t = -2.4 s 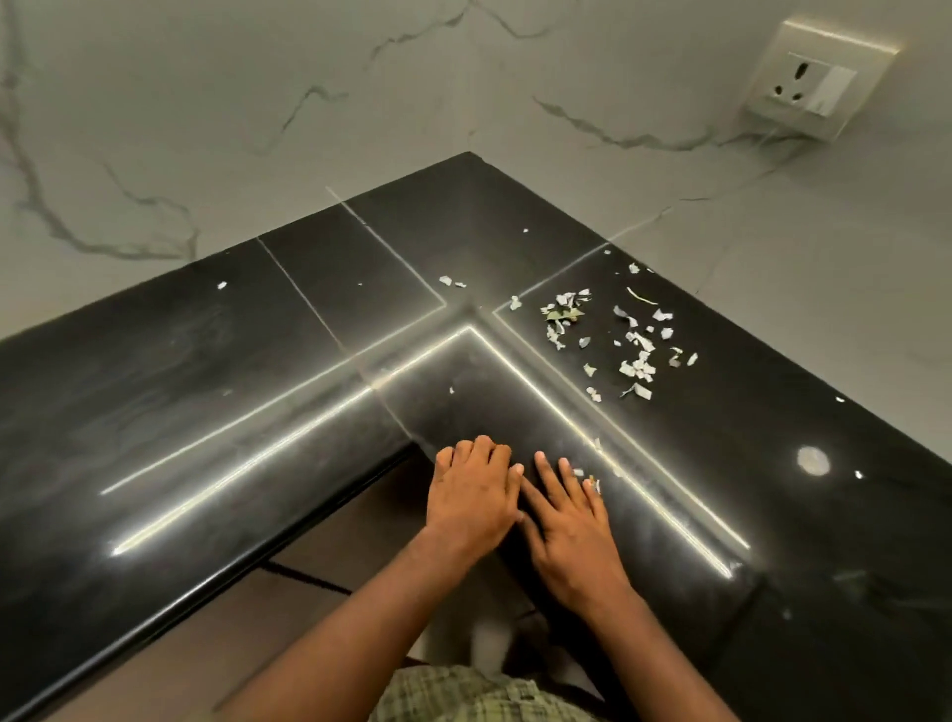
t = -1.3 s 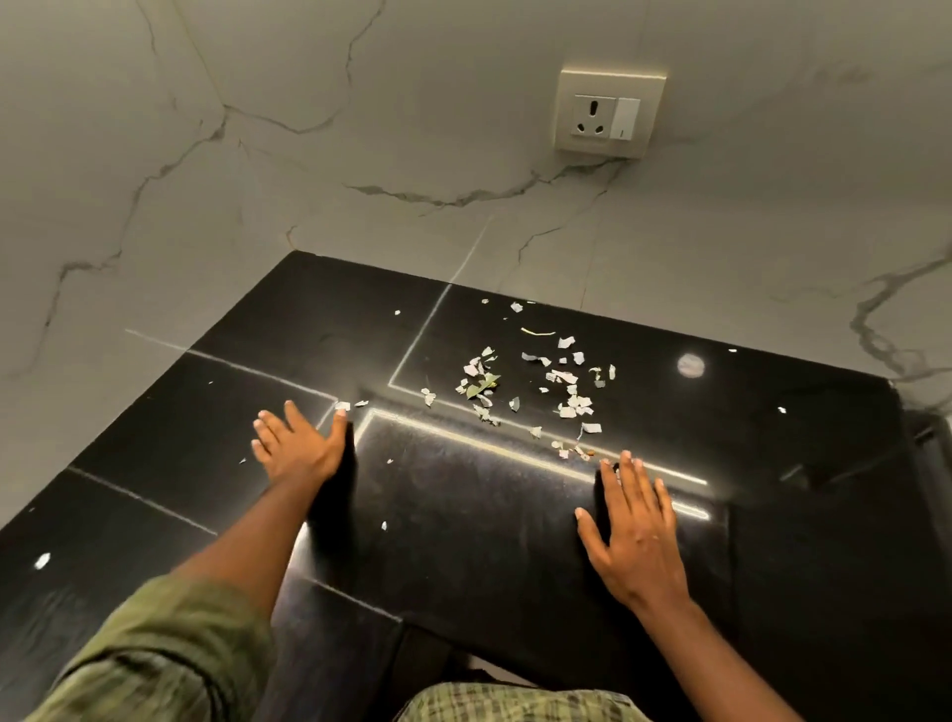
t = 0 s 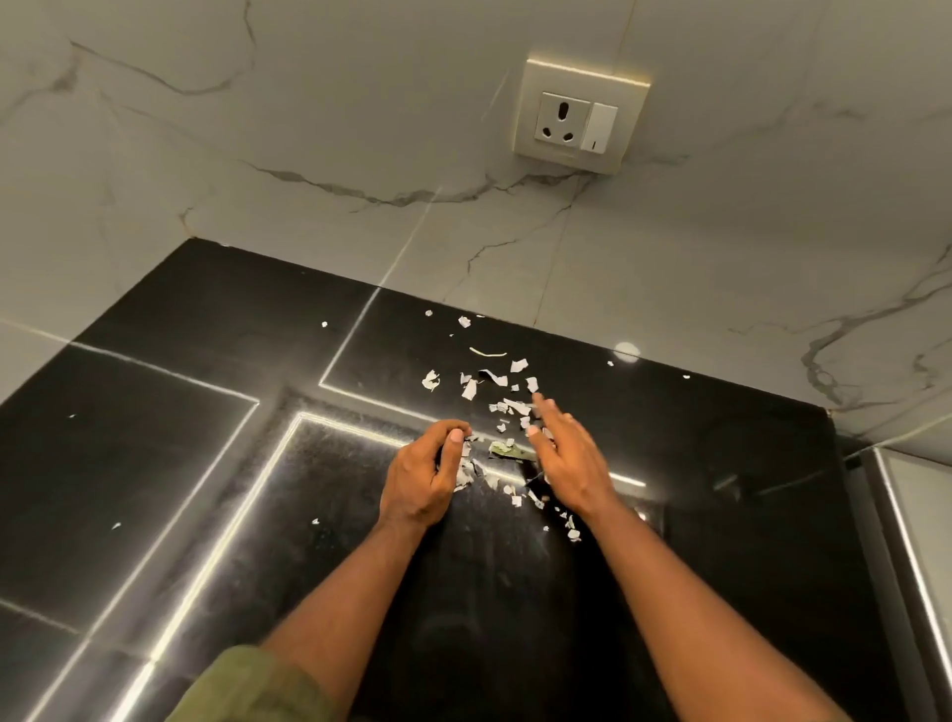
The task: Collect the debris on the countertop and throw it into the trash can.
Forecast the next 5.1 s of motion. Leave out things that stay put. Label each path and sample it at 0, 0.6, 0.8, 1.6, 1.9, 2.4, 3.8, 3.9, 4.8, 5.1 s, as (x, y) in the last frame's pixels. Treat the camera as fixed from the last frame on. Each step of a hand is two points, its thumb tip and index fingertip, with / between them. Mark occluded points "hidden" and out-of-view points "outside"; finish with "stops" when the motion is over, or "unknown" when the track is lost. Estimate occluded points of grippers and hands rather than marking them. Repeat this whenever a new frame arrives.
white paper scraps and leaf bits: (503, 447) (502, 468) (502, 468) (502, 468) (473, 456) (477, 456) (478, 466) (475, 464) (446, 432) (454, 439)
left hand: (455, 428)/(467, 426) (308, 532)/(288, 503) (338, 554)/(279, 527) (423, 458)/(434, 451) (410, 453)/(425, 453) (440, 449)/(422, 414) (425, 428)/(425, 404) (425, 427)/(424, 404) (328, 302)/(294, 296) (445, 368)/(452, 351)
right hand: (533, 424)/(538, 391) (569, 541)/(588, 490) (541, 545)/(566, 488) (503, 547)/(591, 495) (441, 486)/(498, 425) (464, 479)/(503, 427) (479, 532)/(529, 444) (460, 548)/(531, 445) (432, 443)/(475, 386) (443, 435)/(482, 385)

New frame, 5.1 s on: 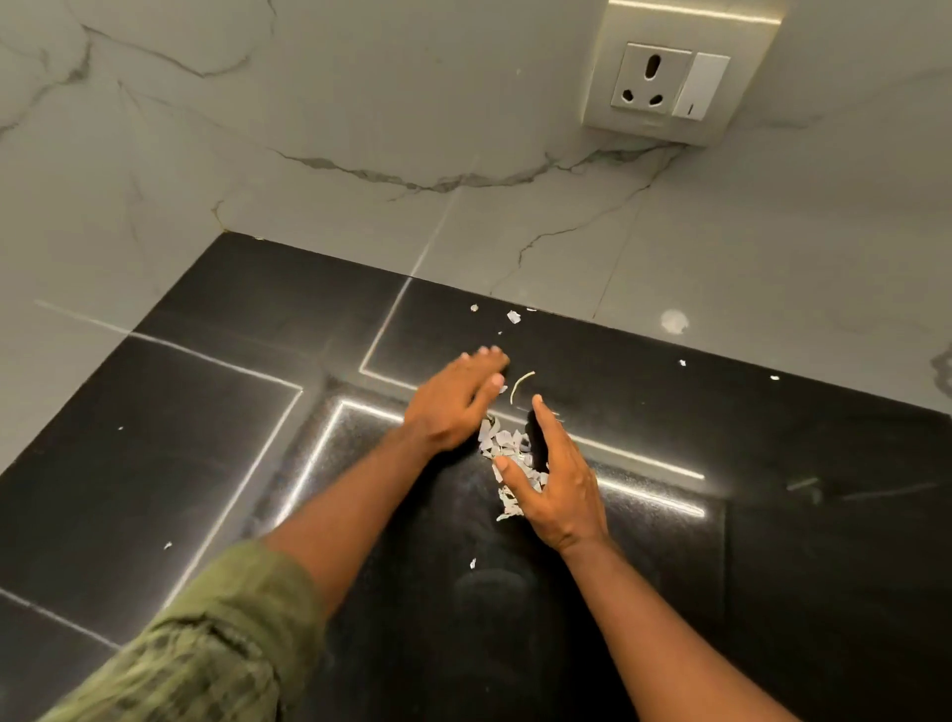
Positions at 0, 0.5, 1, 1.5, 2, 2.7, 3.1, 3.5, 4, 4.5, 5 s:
white paper scraps and leaf bits: (510, 459) (506, 458) (506, 458) (512, 482) (523, 483) (510, 481) (520, 484) (503, 482) (525, 487) (525, 487) (516, 481)
left hand: (496, 376)/(503, 353) (496, 308)/(497, 296) (519, 315)/(526, 306) (509, 415)/(535, 423) (488, 414)/(498, 394) (462, 408)/(488, 404) (476, 423)/(499, 420) (472, 422)/(495, 421) (477, 421)/(498, 418) (475, 421)/(497, 421) (455, 409)/(467, 394)
right hand: (499, 456)/(539, 396) (512, 448)/(547, 394) (516, 446)/(548, 392) (525, 443)/(551, 396) (523, 335)/(531, 313) (544, 443)/(529, 417) (678, 373)/(689, 352) (519, 479)/(513, 437) (747, 389)/(749, 372) (559, 392)/(552, 364) (509, 410)/(485, 402)

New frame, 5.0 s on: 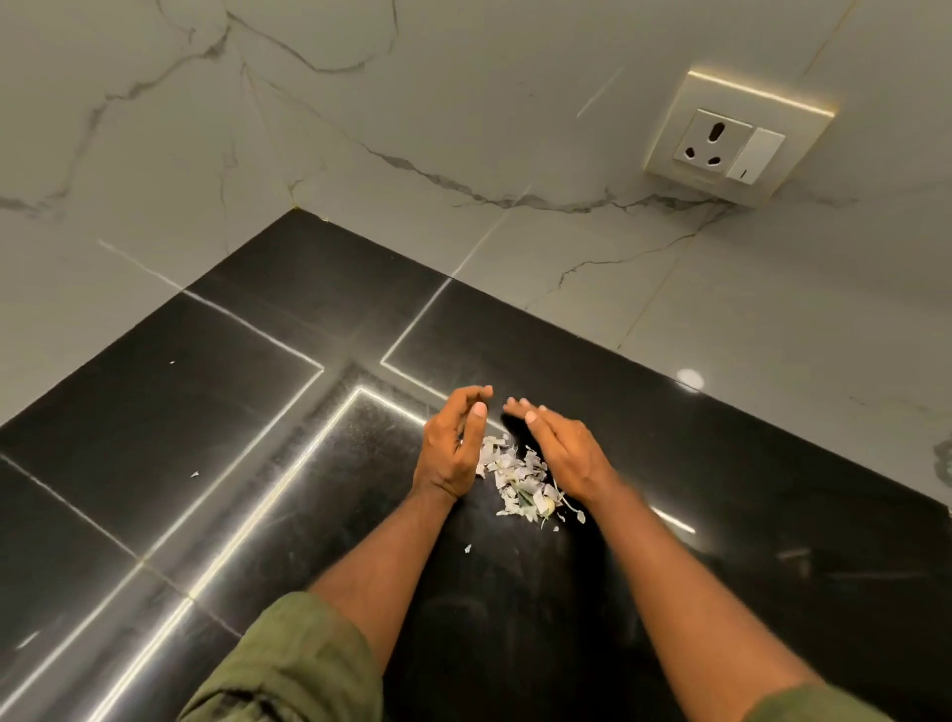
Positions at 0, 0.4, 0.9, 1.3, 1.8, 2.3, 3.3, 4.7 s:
white paper scraps and leaf bits: (522, 481) (532, 509) (523, 531) (523, 531) (509, 529) (463, 517) (537, 557) (468, 552)
left hand: (481, 402)/(492, 392) (523, 462)/(537, 455) (369, 482)/(428, 466) (402, 535)/(442, 507) (402, 513)/(440, 500) (391, 503)/(434, 493) (504, 504)/(550, 508) (445, 488)/(465, 501)
right hand: (527, 414)/(506, 404) (576, 496)/(557, 470) (444, 654)/(420, 619) (483, 594)/(468, 559) (486, 541)/(560, 471) (451, 528)/(466, 522) (568, 495)/(536, 525) (645, 501)/(588, 504)

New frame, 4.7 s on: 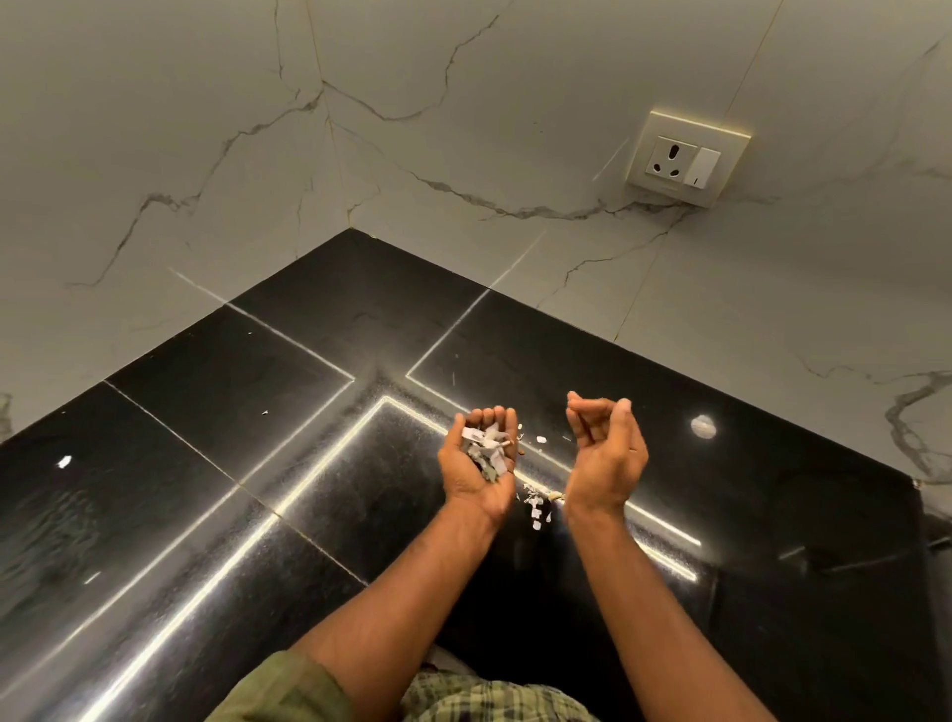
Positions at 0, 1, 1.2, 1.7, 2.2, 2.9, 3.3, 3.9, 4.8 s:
white paper scraps and leaf bits: (486, 448) (421, 457) (423, 459) (422, 456) (424, 461) (428, 472) (431, 468) stops
left hand: (469, 411)/(485, 414) (422, 422)/(428, 426) (424, 424)/(430, 428) (421, 416)/(431, 423) (421, 421)/(433, 428) (429, 434)/(458, 435) (428, 430)/(447, 427) (431, 423)/(449, 419) (430, 423)/(448, 420)
right hand: (623, 407)/(579, 408) (501, 517)/(534, 490) (491, 471)/(512, 451) (466, 476)/(464, 433) (512, 491)/(506, 488) (434, 458)/(426, 449) (513, 439)/(503, 425) (524, 543)/(543, 511) (508, 498)/(498, 498)

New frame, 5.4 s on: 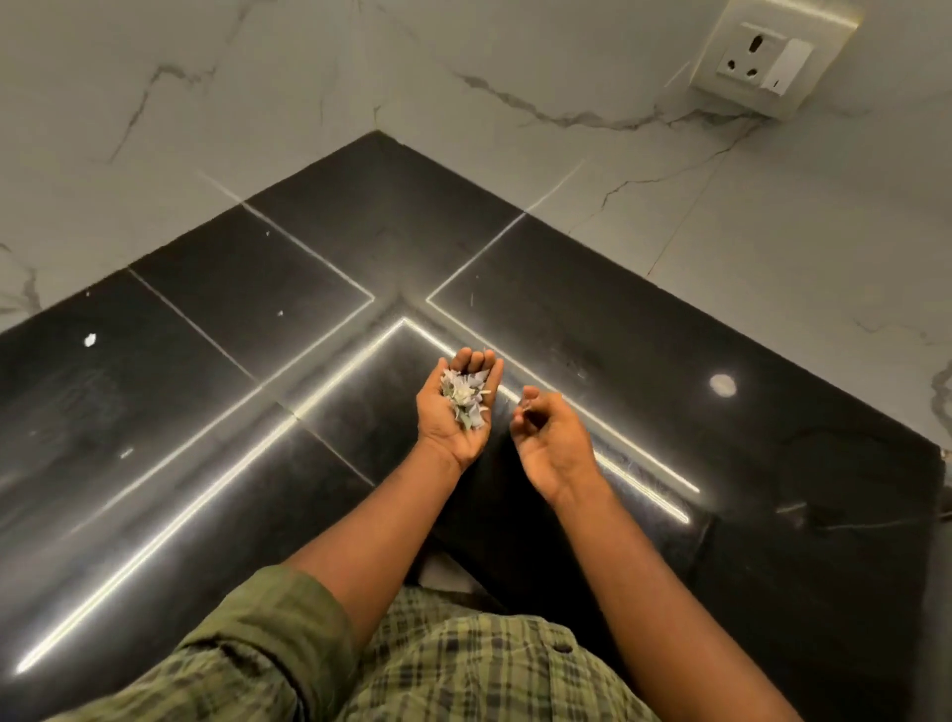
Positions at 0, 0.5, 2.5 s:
white paper scraps and leaf bits: (464, 397) (472, 517) outside
left hand: (454, 361)/(479, 357) (427, 479)/(472, 456) outside
right hand: (524, 405)/(521, 394) (507, 487)/(478, 461) outside

